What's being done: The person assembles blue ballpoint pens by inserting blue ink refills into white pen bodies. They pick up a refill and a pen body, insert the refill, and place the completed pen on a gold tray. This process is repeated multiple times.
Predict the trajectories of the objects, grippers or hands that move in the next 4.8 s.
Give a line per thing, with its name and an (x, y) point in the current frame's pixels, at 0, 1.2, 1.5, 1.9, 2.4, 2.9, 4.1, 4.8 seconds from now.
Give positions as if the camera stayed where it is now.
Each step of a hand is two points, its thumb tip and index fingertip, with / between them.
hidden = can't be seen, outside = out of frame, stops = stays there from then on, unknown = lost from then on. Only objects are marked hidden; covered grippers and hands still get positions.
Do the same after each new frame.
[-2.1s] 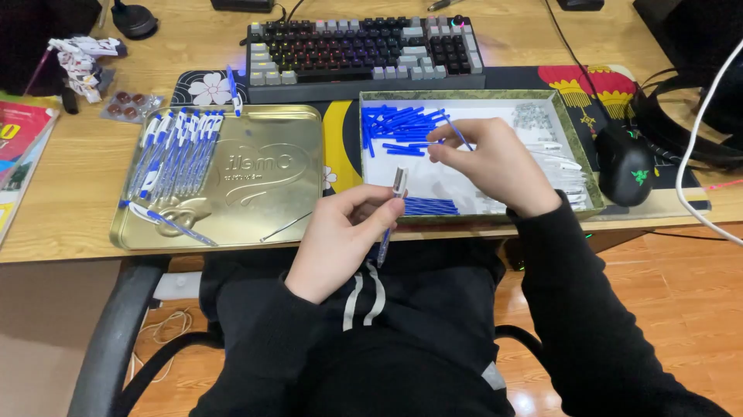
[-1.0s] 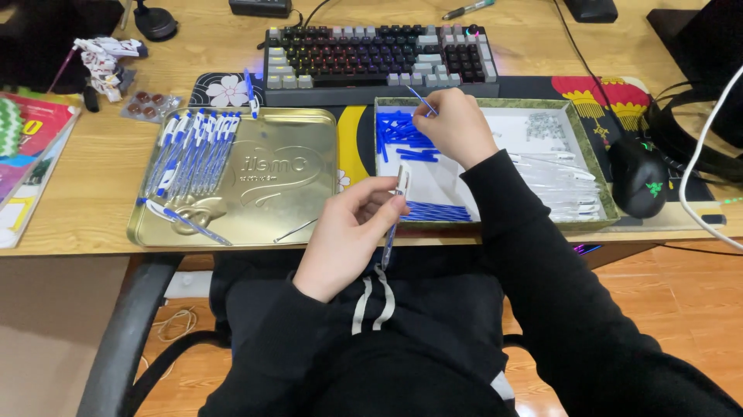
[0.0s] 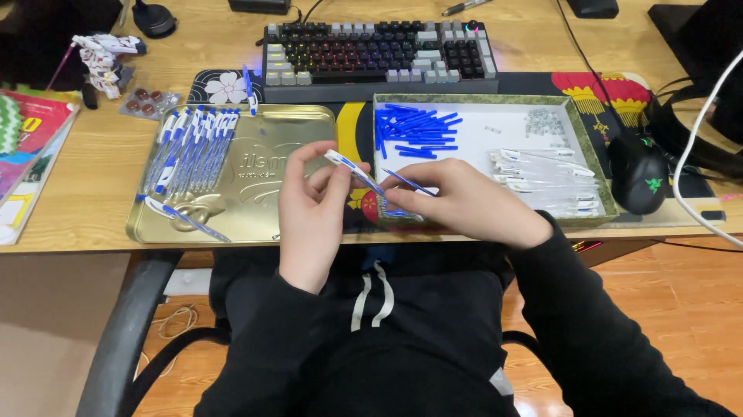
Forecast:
blue ink refill: (409, 183) (628, 70) (679, 62) (665, 74) (589, 151) (617, 94) (544, 88) (440, 140)
clear pen body with white clip: (369, 182) (560, 61) (604, 55) (607, 71) (545, 171) hidden hidden hidden
blue ink refill: hidden (435, 159) (434, 152) (422, 143) (420, 137) (425, 143) (423, 141) (412, 135)
left hand: (347, 167)/(337, 142) (400, 202)/(407, 195) (400, 196)/(405, 193) (392, 191)/(397, 188) (391, 189)/(394, 185) (396, 191)/(400, 190) stops
right hand: (390, 193)/(374, 192) (582, 53)/(564, 42) (615, 50)/(607, 35) (599, 94)/(623, 53) (557, 179)/(562, 193) (572, 105)/(556, 117) (522, 105)/(519, 133) (407, 148)/(410, 153)

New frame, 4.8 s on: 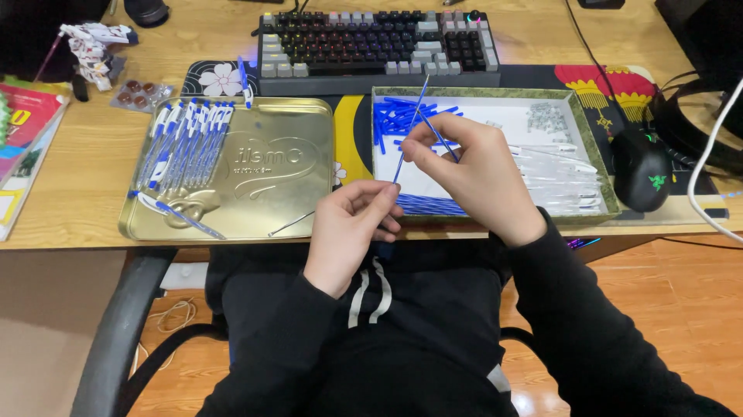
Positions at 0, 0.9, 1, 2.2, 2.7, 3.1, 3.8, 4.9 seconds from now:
blue ink refill: (439, 137) (441, 158) (437, 161) (421, 177) (422, 173) (433, 159) (427, 153) (427, 139)
blue ink refill: (410, 131) (422, 174) (419, 180) (411, 200) hidden hidden hidden hidden
left hand: (395, 190)/(400, 188) (384, 188)/(397, 179) (381, 188)/(394, 180) (386, 192)/(400, 185) (387, 192)/(401, 186) (367, 182)/(378, 170) (297, 183)/(280, 162) (205, 170)/(154, 151)
right hand: (405, 144)/(408, 149) (442, 178)/(440, 173) (434, 183)/(436, 179) (419, 198)/(413, 194) (415, 197)/(412, 192) (424, 167)/(423, 174) (431, 158)/(426, 160) (431, 154)/(430, 166)

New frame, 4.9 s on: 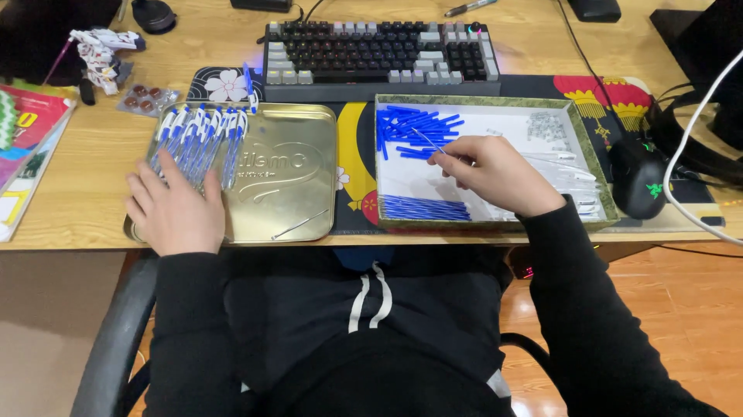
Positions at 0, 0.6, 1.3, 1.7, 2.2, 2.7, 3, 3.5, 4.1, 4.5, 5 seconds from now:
blue ink refill: (432, 144) (434, 143) (480, 96) (419, 130) (483, 115) (538, 94) (653, 109) (653, 134) (622, 143) (626, 141) (689, 103)
clear pen with white clip: hidden (167, 208) (243, 214) (328, 172) (395, 163) (372, 195) (361, 181) (344, 180) (348, 172) (370, 180) (341, 155)
left hand: (211, 171)/(160, 152) (245, 209)/(236, 218) (270, 216)/(270, 209) (324, 155)/(302, 109) (354, 178)/(349, 163) (385, 201)/(387, 184) (373, 190)/(373, 170) (362, 180)/(361, 160) (355, 174)/(358, 162) (375, 187)/(376, 170) (346, 162)/(349, 151)
right hand: (435, 159)/(434, 170) (441, 155)/(439, 172) (489, 114)/(468, 124) (420, 150)/(396, 162) (439, 134)/(419, 147) (508, 105)/(480, 117) (642, 108)/(624, 115) (650, 138)/(647, 141) (627, 143)/(623, 139) (630, 142)/(623, 136) (669, 86)/(614, 115)

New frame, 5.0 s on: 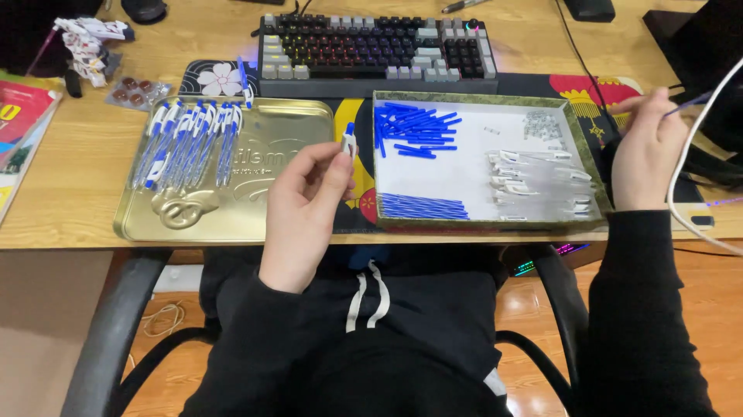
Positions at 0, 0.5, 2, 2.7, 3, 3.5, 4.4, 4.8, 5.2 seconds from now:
blue ink refill: (685, 105) (497, 176) (447, 137) (491, 129) (447, 139) (410, 148) (444, 166) (473, 131) (470, 119)
clear pen with white clip: (348, 156) (381, 193) (394, 198) (402, 216) (402, 233) (387, 225) (371, 177) (381, 151) (415, 129)
blue pen plunger: hidden hidden (394, 165) (421, 162) hidden hidden hidden hidden hidden
left hand: (347, 161)/(349, 149) (370, 171)/(375, 161) (405, 199)/(391, 182) (419, 218)/(407, 195) (416, 221)/(423, 199) (399, 204)/(408, 190) (357, 162)/(341, 144) (321, 151)/(329, 140) (396, 190)/(400, 186)
right hand: (666, 88)/(611, 115) (449, 140)/(422, 155) (430, 159)/(402, 155) (429, 150)/(419, 149) (415, 137)/(415, 129) (415, 159)/(410, 148) (405, 195)/(385, 181) (423, 162)/(410, 151) (416, 129)/(403, 126)

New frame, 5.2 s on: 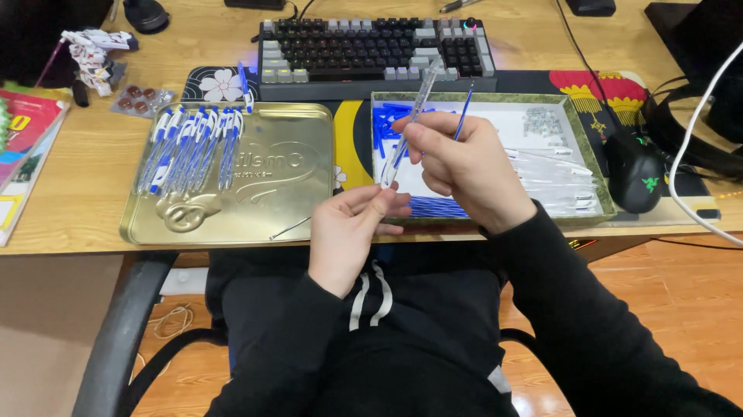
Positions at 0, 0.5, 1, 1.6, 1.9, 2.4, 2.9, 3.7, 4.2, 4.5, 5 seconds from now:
blue ink refill: (462, 116) (625, 49) (678, 98) (607, 136) (590, 141) (583, 140) (518, 134) (587, 102) (533, 120) (482, 138) (486, 131)
clear pen with white clip: (409, 127) (556, 38) (617, 92) (575, 156) (560, 162) (548, 163) hidden hidden hidden hidden hidden
blue ink refill: hidden (423, 151) (406, 142) (408, 142) (407, 143) (414, 147) (431, 169) (421, 150) (421, 146) (423, 145) (430, 129)
left hand: (391, 189)/(396, 185) (388, 194)/(393, 185) (378, 187)/(382, 180) (379, 190)/(383, 182) (379, 189)/(382, 181) (382, 191)/(384, 183) (393, 203)/(397, 193) (386, 193)/(389, 186) (385, 188)/(398, 189) (400, 192)/(409, 194) (396, 195)/(414, 202)
right hand: (408, 127)/(396, 126) (585, 20)/(570, 7) (608, 100)/(645, 80) (562, 157)/(562, 150) (552, 164)/(551, 163) (544, 165)/(549, 162) (463, 135)/(449, 144) (563, 123)/(559, 128) (479, 120)/(459, 120) (435, 129)/(421, 132) (431, 133)/(422, 121)

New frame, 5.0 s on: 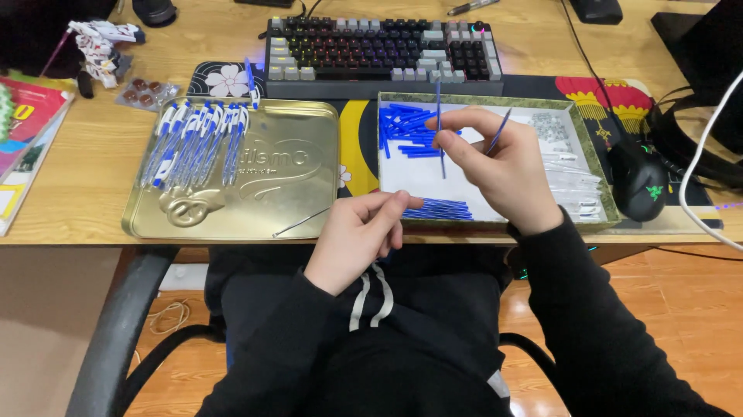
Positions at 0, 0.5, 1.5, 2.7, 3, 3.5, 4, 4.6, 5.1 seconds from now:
blue ink refill: (497, 133) (430, 171) (441, 172) (450, 167) (469, 149) (477, 155) (474, 158) (450, 153) (425, 169)
blue ink refill: (440, 130) (413, 182) hidden hidden hidden hidden hidden hidden hidden
blue and white pen: hidden hidden hidden (234, 155) (372, 179) (397, 190) (396, 187) (378, 180) (368, 174)
blue and white pen: (234, 145) (234, 145) (234, 145) (270, 153) (269, 161) stops
left hand: (404, 195)/(421, 203) (398, 196)/(416, 209) (274, 151)/(241, 128) (267, 161)/(266, 148) (377, 186)/(380, 170) (404, 195)/(407, 177) (399, 193)/(407, 175) (391, 186)/(385, 167) (355, 166)/(354, 145)
right hand: (441, 134)/(432, 122) (425, 186)/(424, 181) (428, 185)/(424, 183) (435, 178)/(425, 174) (436, 154)/(416, 139) (430, 170)/(416, 160) (428, 172)/(412, 152) (432, 151)/(424, 189) (416, 169)/(394, 163)

